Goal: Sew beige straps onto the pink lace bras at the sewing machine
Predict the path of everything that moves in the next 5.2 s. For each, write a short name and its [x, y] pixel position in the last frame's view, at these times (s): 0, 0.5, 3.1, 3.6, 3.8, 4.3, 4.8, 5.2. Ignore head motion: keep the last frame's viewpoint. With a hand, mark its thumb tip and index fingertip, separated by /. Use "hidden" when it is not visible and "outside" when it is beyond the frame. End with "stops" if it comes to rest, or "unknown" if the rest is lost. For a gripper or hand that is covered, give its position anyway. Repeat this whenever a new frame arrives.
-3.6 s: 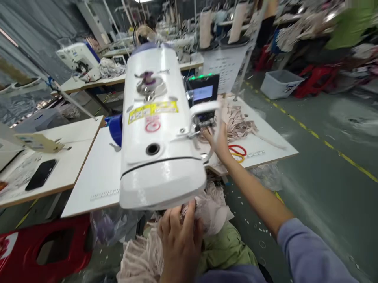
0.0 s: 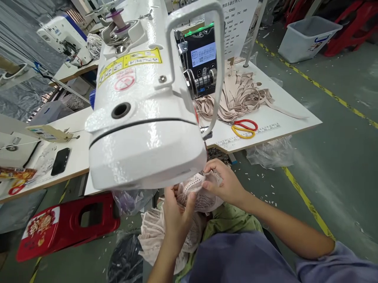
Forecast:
pink lace bra: [200, 193] [199, 192] [214, 187] [209, 193] [208, 196] [204, 197] [194, 208] [195, 206]
beige strap: [208, 178] [209, 176] hidden hidden hidden [214, 196] [205, 200] [210, 205]
right hand: [201, 181]/[205, 174] [199, 180]/[204, 171] [215, 186]/[213, 188] unknown

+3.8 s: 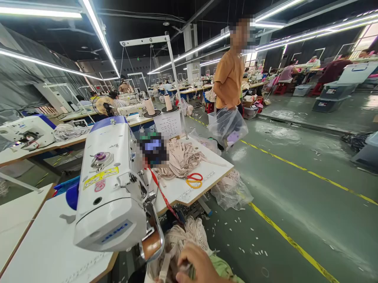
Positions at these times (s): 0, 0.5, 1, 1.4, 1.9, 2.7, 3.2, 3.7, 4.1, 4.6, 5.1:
pink lace bra: [171, 263] [165, 264] outside outside [156, 281] [160, 278] [159, 282] [159, 282] outside [145, 259] [143, 258]
beige strap: hidden [174, 256] [166, 267] [173, 272] [174, 270] [176, 266] [178, 267] [175, 261] [161, 249] [158, 240] [154, 239]
right hand: [173, 281]/[173, 269] [184, 257]/[183, 260] [168, 273]/[164, 277] [177, 282]/outside [174, 277]/[176, 280] [179, 271]/[177, 268] [174, 279]/[175, 282] [169, 270]/[173, 275] [158, 259]/[158, 261] [157, 241]/[160, 240] [160, 242]/[162, 234]

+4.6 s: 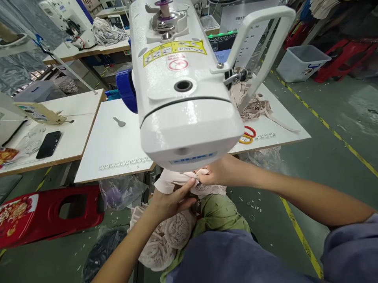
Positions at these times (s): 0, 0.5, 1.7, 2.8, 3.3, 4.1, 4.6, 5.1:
pink lace bra: [186, 182] [188, 182] [184, 187] [194, 186] [196, 188] [194, 185] [193, 186] [203, 212]
right hand: [203, 175]/[209, 176] [204, 176]/[212, 172] [207, 175]/[198, 175] unknown

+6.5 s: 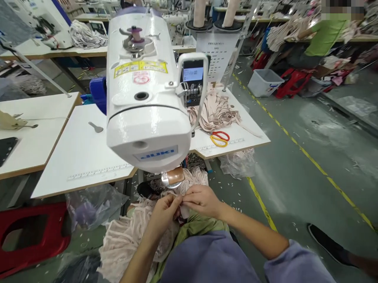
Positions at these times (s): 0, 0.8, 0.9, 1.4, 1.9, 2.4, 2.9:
pink lace bra: [184, 206] [170, 206] [171, 206] [171, 210] [165, 209] [163, 210] [174, 206]
red and yellow scissors: [218, 138] [208, 211] [200, 212] [201, 211] [184, 213] [202, 207] [218, 135]
beige strap: hidden [167, 196] [168, 196] [168, 201] [163, 199] [158, 199] [176, 200]
left hand: [182, 195]/[178, 210] [169, 194]/[171, 201] [171, 194]/[172, 203] [169, 201]/[171, 210] [168, 197]/[168, 210] [159, 196]/[161, 209] [176, 202]/[181, 208]
right hand: [186, 191]/[184, 195] [219, 213]/[212, 199] [212, 219]/[202, 204] [209, 211]/[199, 204] [194, 217]/[185, 203] [207, 206]/[200, 198] [192, 194]/[186, 187]

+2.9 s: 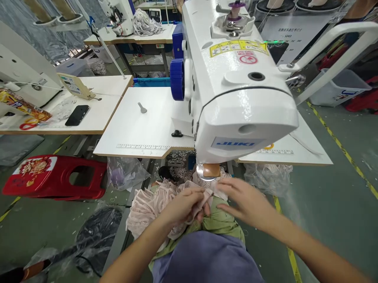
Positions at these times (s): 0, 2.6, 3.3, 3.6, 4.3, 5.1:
pink lace bra: [204, 197] [209, 176] [210, 176] [210, 176] [228, 199] [227, 214]
left hand: [207, 194]/[210, 200] [206, 192]/[193, 165] [212, 193]/[200, 165] [213, 194]/[203, 167] [232, 237]/[223, 199] [213, 217]/[217, 229]
right hand: [224, 191]/[217, 182] [217, 148]/[214, 146] [221, 162]/[219, 163] [221, 165]/[220, 165] [232, 190]/[228, 198] [231, 217]/[223, 221]

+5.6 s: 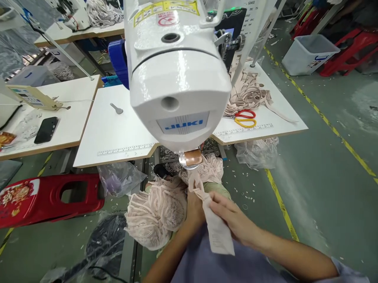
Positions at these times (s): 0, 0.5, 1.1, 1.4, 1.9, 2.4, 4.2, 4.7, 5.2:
pink lace bra: [210, 211] [215, 171] [194, 173] [208, 166] [208, 166] hidden hidden hidden hidden
pink lace bra: hidden [156, 214] [154, 221] [197, 229] [220, 195] [215, 173] [198, 186] [199, 185] [198, 180]
beige strap: hidden hidden hidden hidden [221, 105] [225, 139] hidden hidden hidden
right hand: [217, 192]/[210, 196] [258, 157]/[261, 150] [190, 190]/[191, 173] [191, 250]/[194, 251] [224, 117]/[225, 114] [221, 129]/[220, 135] unknown

